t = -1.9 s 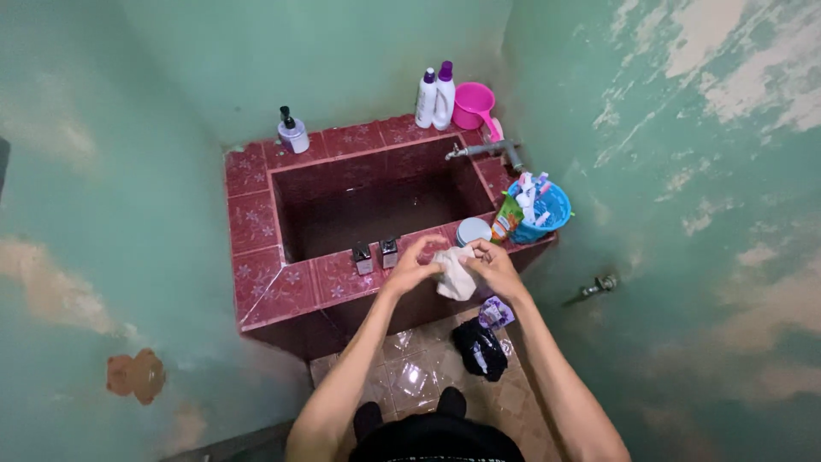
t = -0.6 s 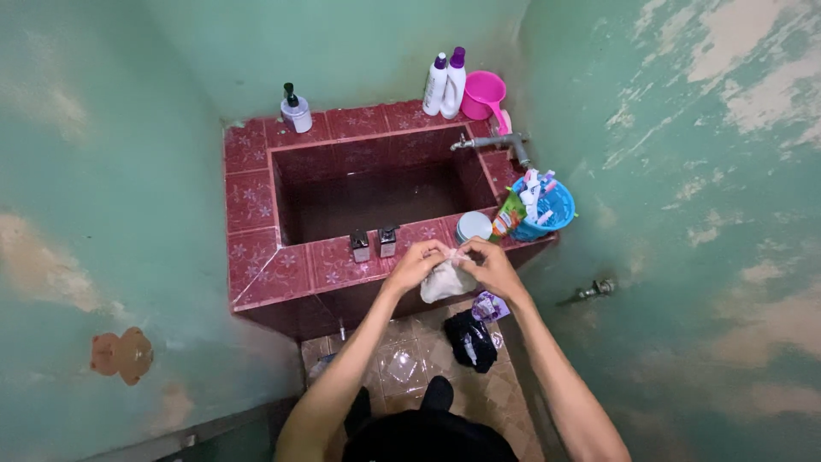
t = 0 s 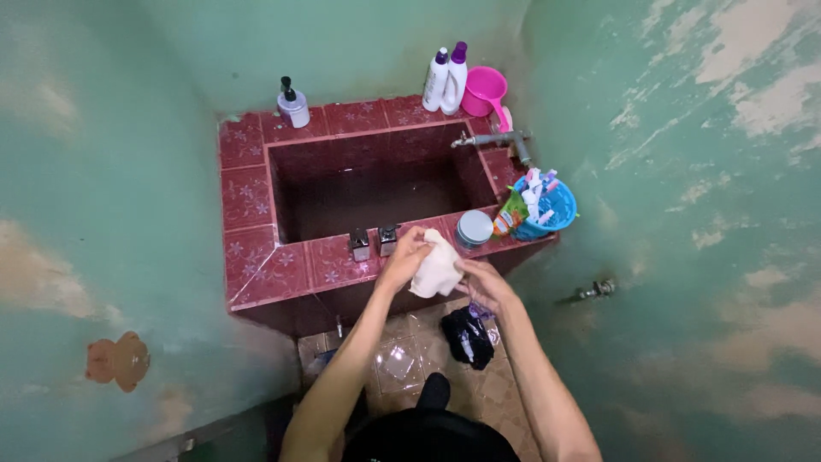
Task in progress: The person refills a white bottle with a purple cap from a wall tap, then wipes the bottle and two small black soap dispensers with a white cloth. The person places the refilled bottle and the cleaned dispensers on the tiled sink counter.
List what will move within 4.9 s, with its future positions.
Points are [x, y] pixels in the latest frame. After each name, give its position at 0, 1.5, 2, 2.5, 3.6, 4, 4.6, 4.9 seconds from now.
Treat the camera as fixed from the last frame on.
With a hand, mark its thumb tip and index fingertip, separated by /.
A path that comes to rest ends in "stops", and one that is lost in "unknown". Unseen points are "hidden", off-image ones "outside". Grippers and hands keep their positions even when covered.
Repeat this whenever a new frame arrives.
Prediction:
white cloth: [436, 267] [443, 273] [454, 265] [467, 267] [433, 238] [427, 251] [438, 236] [432, 233]
black pump dispenser with white label: [387, 240] [387, 240] [387, 240] [397, 238] [417, 245] [414, 238] [424, 260] [414, 251]
left hand: [434, 247]/[434, 238] [421, 264]/[423, 249] [393, 245]/[380, 210] [389, 253]/[385, 228] [417, 243]/[423, 226] [404, 223]/[409, 209] [426, 265]/[419, 235] [418, 250]/[408, 225]
right hand: [462, 260]/[453, 260] [447, 274]/[443, 263] [462, 262]/[459, 253] [474, 265]/[471, 258] [424, 269]/[432, 236] [425, 282]/[427, 251] [439, 246]/[433, 230] [428, 261]/[432, 230]

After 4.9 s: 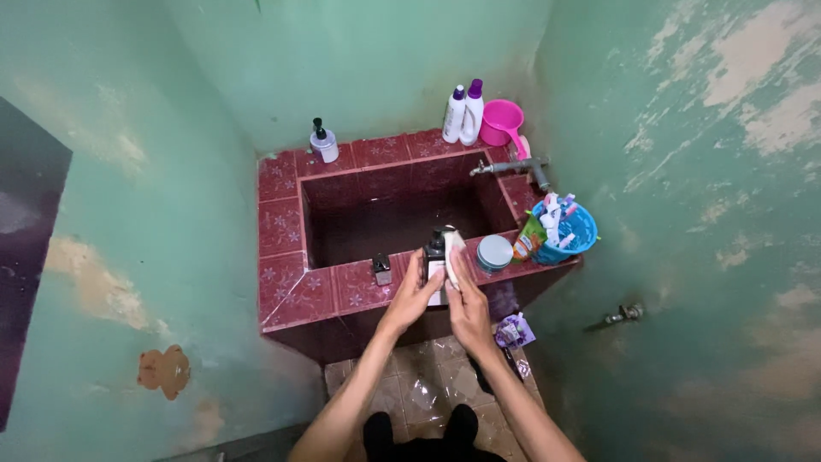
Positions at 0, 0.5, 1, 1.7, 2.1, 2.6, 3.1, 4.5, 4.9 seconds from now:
white cloth: [454, 254] [441, 283] [458, 253] [451, 253] [453, 264] [458, 306] [440, 235] [447, 260] [470, 273]
black pump dispenser with white label: [436, 271] [432, 247] [443, 272] [434, 264] [441, 263] [436, 262] [427, 265] [428, 259] [428, 257]
left hand: [441, 271]/[432, 248] [428, 258]/[427, 234] [446, 286]/[437, 252] [432, 269]/[428, 247] [441, 274]/[435, 249] [437, 263]/[425, 236] [420, 258]/[430, 247] [438, 261]/[417, 238] [428, 250]/[415, 239]
right hand: [451, 282]/[454, 252] [442, 320]/[440, 285] [460, 266]/[459, 239] [450, 291]/[452, 257] [448, 302]/[448, 270] [457, 315]/[457, 288] [437, 276]/[435, 240] [440, 293]/[448, 259] [492, 276]/[478, 268]

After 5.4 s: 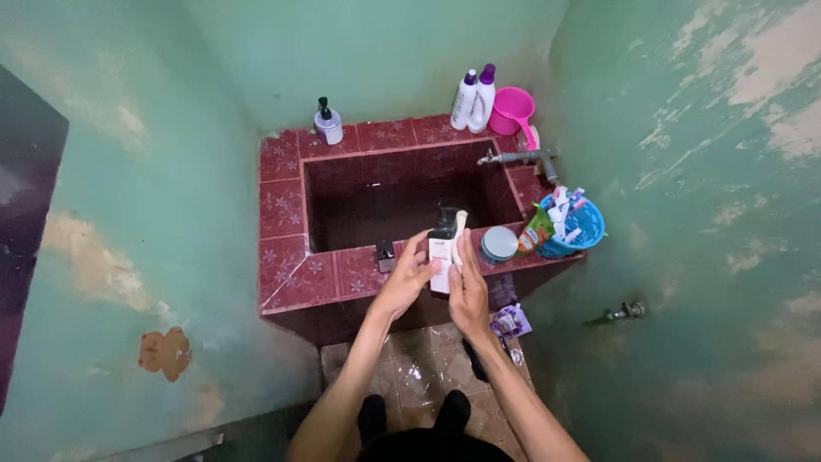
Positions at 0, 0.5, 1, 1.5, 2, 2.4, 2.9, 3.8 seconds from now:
white cloth: [459, 236] [459, 271] [509, 238] [475, 248] [463, 250] [467, 291] [471, 251] [471, 232]
left hand: [439, 262]/[432, 231] [439, 261]/[428, 230] [446, 261]/[431, 229] [450, 280]/[441, 245] [452, 282]/[440, 247] [445, 260]/[429, 236] [445, 265]/[439, 241] [450, 267]/[439, 240]
right hand: [454, 267]/[463, 235] [456, 293]/[462, 267] [520, 251]/[524, 229] [490, 253]/[480, 240] [464, 268]/[466, 246] [470, 299]/[460, 292] [460, 284]/[470, 253] [459, 268]/[466, 238]

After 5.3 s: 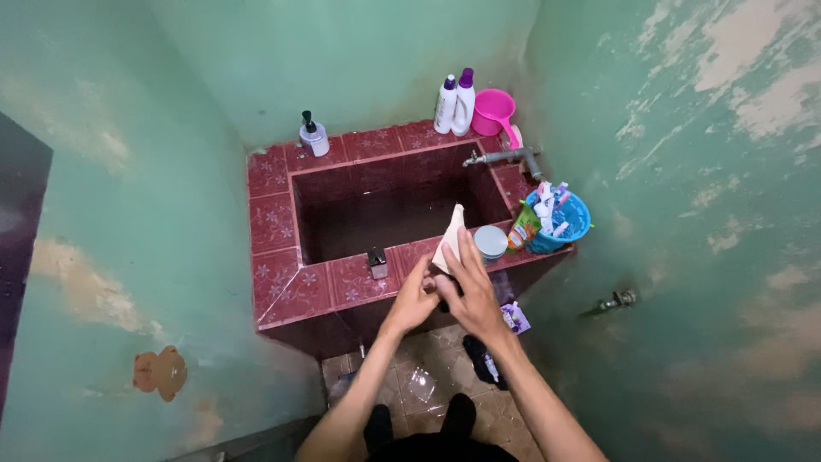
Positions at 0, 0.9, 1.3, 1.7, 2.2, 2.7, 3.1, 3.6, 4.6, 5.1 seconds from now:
white cloth: [450, 240] [473, 250] [456, 261] [445, 281] [454, 276] [457, 249] [444, 257] [448, 256] hidden hidden
black pump dispenser with white label: [440, 278] [443, 265] [440, 256] [424, 255] [426, 260] [424, 255] [419, 260] [425, 258] [415, 255] [423, 263]
left hand: [450, 288]/[441, 254] [446, 278]/[434, 249] [435, 269]/[431, 245] [432, 262]/[417, 236] [433, 264]/[398, 244] [433, 266]/[421, 246] [425, 272]/[414, 254] [433, 268]/[415, 248] [417, 219]/[429, 211] [416, 223]/[426, 214]
right hand: [439, 281]/[446, 246] [487, 261]/[477, 255] [453, 274]/[469, 240] [446, 307]/[446, 278] [465, 277]/[455, 261] [460, 252]/[455, 248] [443, 277]/[437, 260] [425, 278]/[436, 255] [427, 271]/[421, 246] [429, 271]/[422, 259]

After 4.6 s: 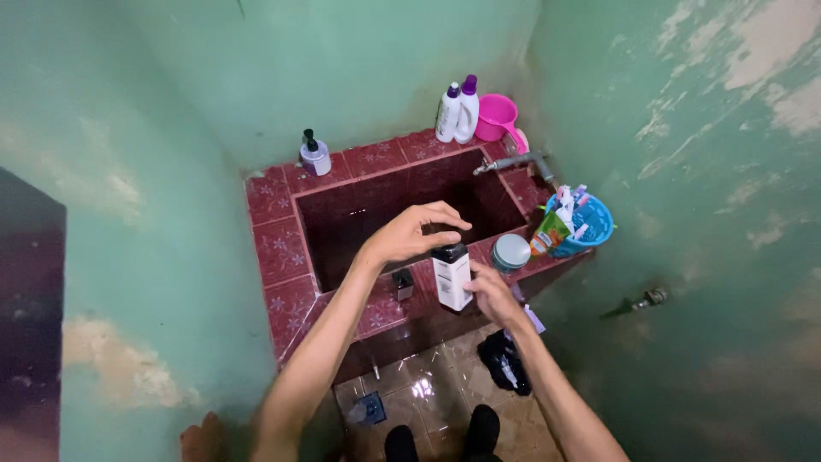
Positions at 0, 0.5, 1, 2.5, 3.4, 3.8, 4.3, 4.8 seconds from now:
black pump dispenser with white label: [452, 275] [463, 282] [478, 281] [487, 279] [482, 278] [482, 278] [474, 269] [446, 259]
left hand: [458, 237]/[469, 228] [460, 242]/[470, 231] [468, 245]/[473, 232] [481, 251]/[482, 238] [472, 243]/[462, 243] [476, 241]/[468, 241] [463, 265]/[463, 250] [442, 262]/[442, 238]
right hand: [461, 289]/[450, 263] [466, 289]/[454, 277] [474, 292]/[465, 270] [471, 296]/[475, 269] [472, 291]/[489, 251] [466, 291]/[484, 254] [472, 273]/[467, 254] [455, 255]/[456, 220]

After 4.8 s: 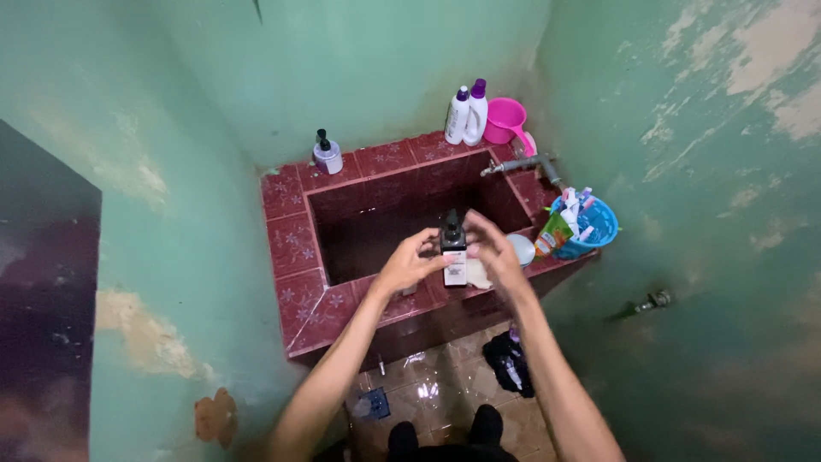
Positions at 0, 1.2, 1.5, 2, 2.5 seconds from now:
black pump dispenser with white label: [454, 257] [464, 170] [459, 141] [436, 132] [435, 133]
left hand: [450, 260]/[451, 236] [466, 168]/[454, 150] [459, 143]/[449, 126] [438, 144]/[433, 126] [433, 142]/[428, 129]
right hand: [463, 253]/[465, 219] [461, 136]/[475, 135] [468, 153]/[462, 131] [436, 145]/[441, 125] [434, 139]/[434, 128]

